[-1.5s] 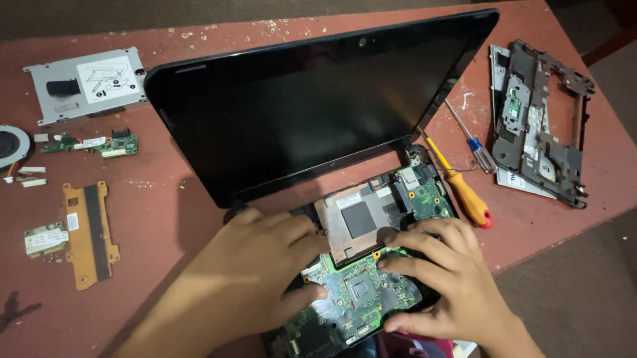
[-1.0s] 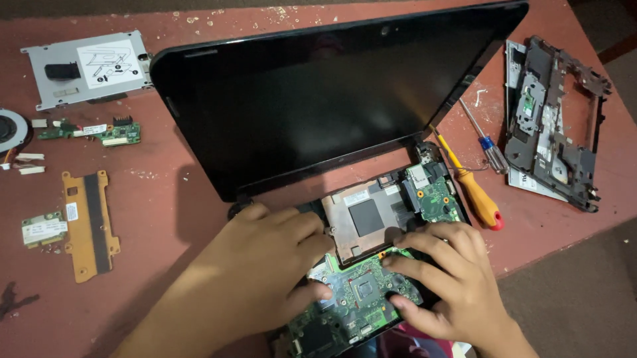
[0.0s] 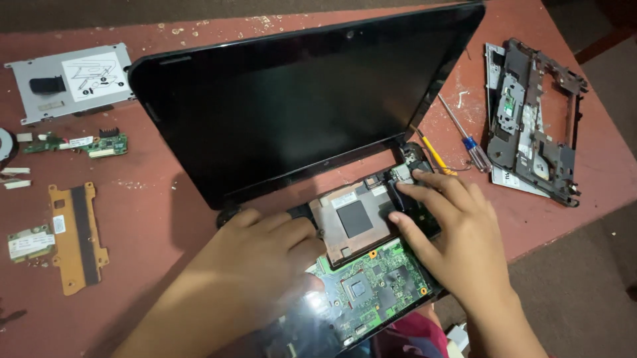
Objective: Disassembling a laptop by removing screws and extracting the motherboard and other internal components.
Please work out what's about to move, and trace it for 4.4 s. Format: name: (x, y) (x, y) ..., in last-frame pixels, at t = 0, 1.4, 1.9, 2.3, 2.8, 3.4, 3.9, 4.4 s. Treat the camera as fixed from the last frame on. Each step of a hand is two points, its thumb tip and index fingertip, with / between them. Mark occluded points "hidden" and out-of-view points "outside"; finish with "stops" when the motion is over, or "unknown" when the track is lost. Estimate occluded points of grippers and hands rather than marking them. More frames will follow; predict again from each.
left hand: (315, 286)/(315, 256) (319, 289)/(315, 257) (317, 289)/(316, 259) (318, 289)/(309, 262) (319, 289)/(322, 256) (304, 327)/(326, 279) (324, 305)/(330, 280) (316, 272)/(323, 272)
right hand: (393, 219)/(402, 187) (396, 202)/(404, 183) (398, 199)/(401, 182) (398, 202)/(404, 185) (403, 332)/(406, 259) (404, 329)/(400, 257) (409, 303)/(405, 231) (398, 211)/(408, 185)

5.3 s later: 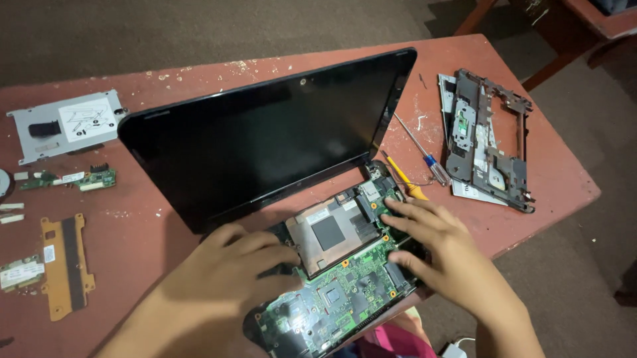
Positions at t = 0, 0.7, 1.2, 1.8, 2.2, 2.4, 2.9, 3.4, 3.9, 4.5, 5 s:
left hand: (281, 321)/(300, 286) (261, 284)/(276, 265) (259, 266)/(273, 267) (270, 277)/(264, 256) (278, 293)/(252, 289) (264, 291)/(252, 298) (262, 293)/(245, 299) (261, 292)/(253, 287) (251, 289)/(268, 276) (258, 285)/(261, 277) (259, 291)/(264, 277)
right hand: (390, 255)/(380, 216) (330, 339)/(316, 269) (332, 341)/(317, 270) (327, 338)/(306, 287) (329, 337)/(308, 286) (330, 335)/(309, 287) (328, 337)/(308, 286) (329, 338)/(311, 285) (329, 334)/(312, 286) stops

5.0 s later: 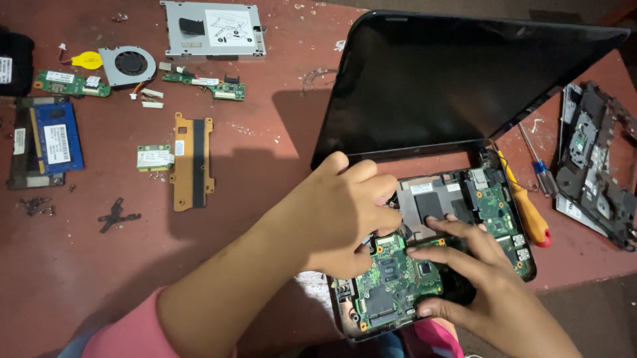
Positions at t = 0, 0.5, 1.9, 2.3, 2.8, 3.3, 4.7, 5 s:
left hand: (364, 247)/(373, 234) (361, 244)/(377, 233) (385, 207)/(365, 216) (310, 307)/(313, 308) (389, 293)/(388, 263) (405, 325)/(380, 277) unknown
right hand: (420, 312)/(409, 257) (422, 311)/(410, 254) (425, 304)/(410, 257) (418, 312)/(411, 258) (476, 317)/(474, 250) (476, 312)/(477, 260) (506, 292)/(513, 280) (481, 301)/(505, 287)

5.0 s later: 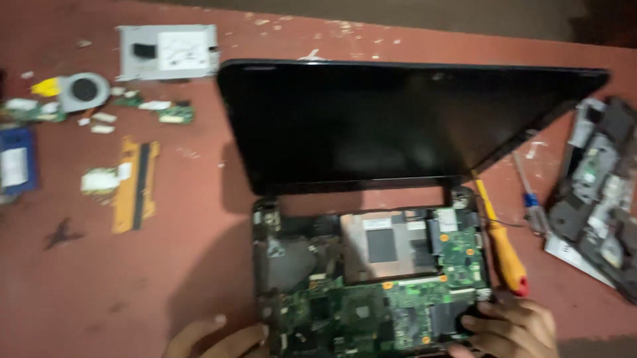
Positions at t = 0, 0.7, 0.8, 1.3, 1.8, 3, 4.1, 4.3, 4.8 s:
yellow screwdriver with red cap: (498, 235) (498, 235) (498, 235) (498, 235) (498, 235) (498, 235) (524, 231) (539, 242) (556, 200)
left hand: outside/(285, 353) outside outside (297, 352)/(288, 322) (312, 333)/(283, 315) (368, 327)/(344, 284) (325, 346)/(330, 331) outside/(320, 342) (279, 355)/(284, 336)
right hand: (447, 346)/(472, 335) (473, 342)/(478, 333) (477, 341)/(479, 335) (481, 341)/(482, 332) (467, 344)/(475, 331) outside/(370, 323) (501, 194)/(504, 183) (489, 145)/(488, 135) (575, 146)/(555, 138)

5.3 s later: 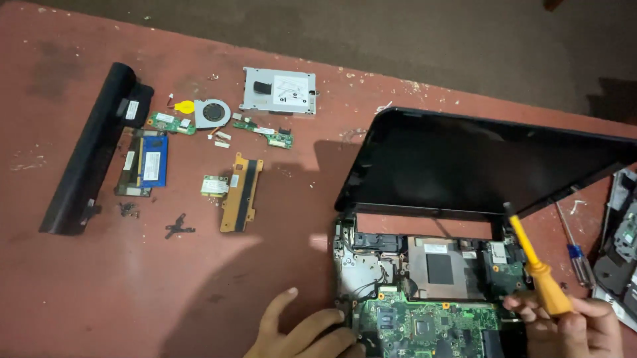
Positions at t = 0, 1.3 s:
yellow screwdriver with red cap: (540, 272) (506, 262)
left hand: (355, 347)/(363, 348) (118, 228)/(128, 212)
right hand: (570, 311)/(566, 302) (538, 297)/(544, 286)

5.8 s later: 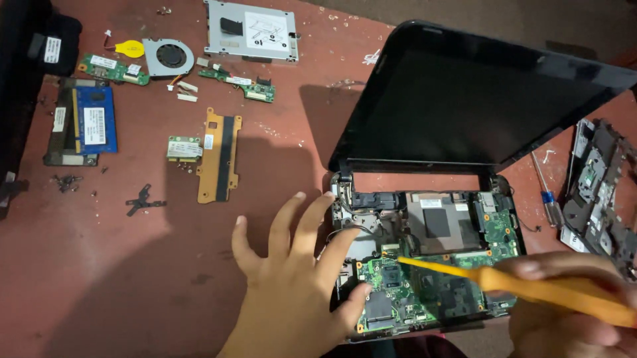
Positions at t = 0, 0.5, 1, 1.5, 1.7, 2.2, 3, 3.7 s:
yellow screwdriver with red cap: (498, 280) (442, 271) (431, 275) (456, 279) (472, 265) (454, 271) (422, 274) (424, 275)
right hand: (606, 326)/(567, 271) (493, 299)/(509, 263) (463, 291)/(439, 263) (422, 288)/(437, 283) (468, 275)/(452, 257) (433, 275)/(428, 271) (422, 289)/(402, 260) (427, 287)/(404, 263)

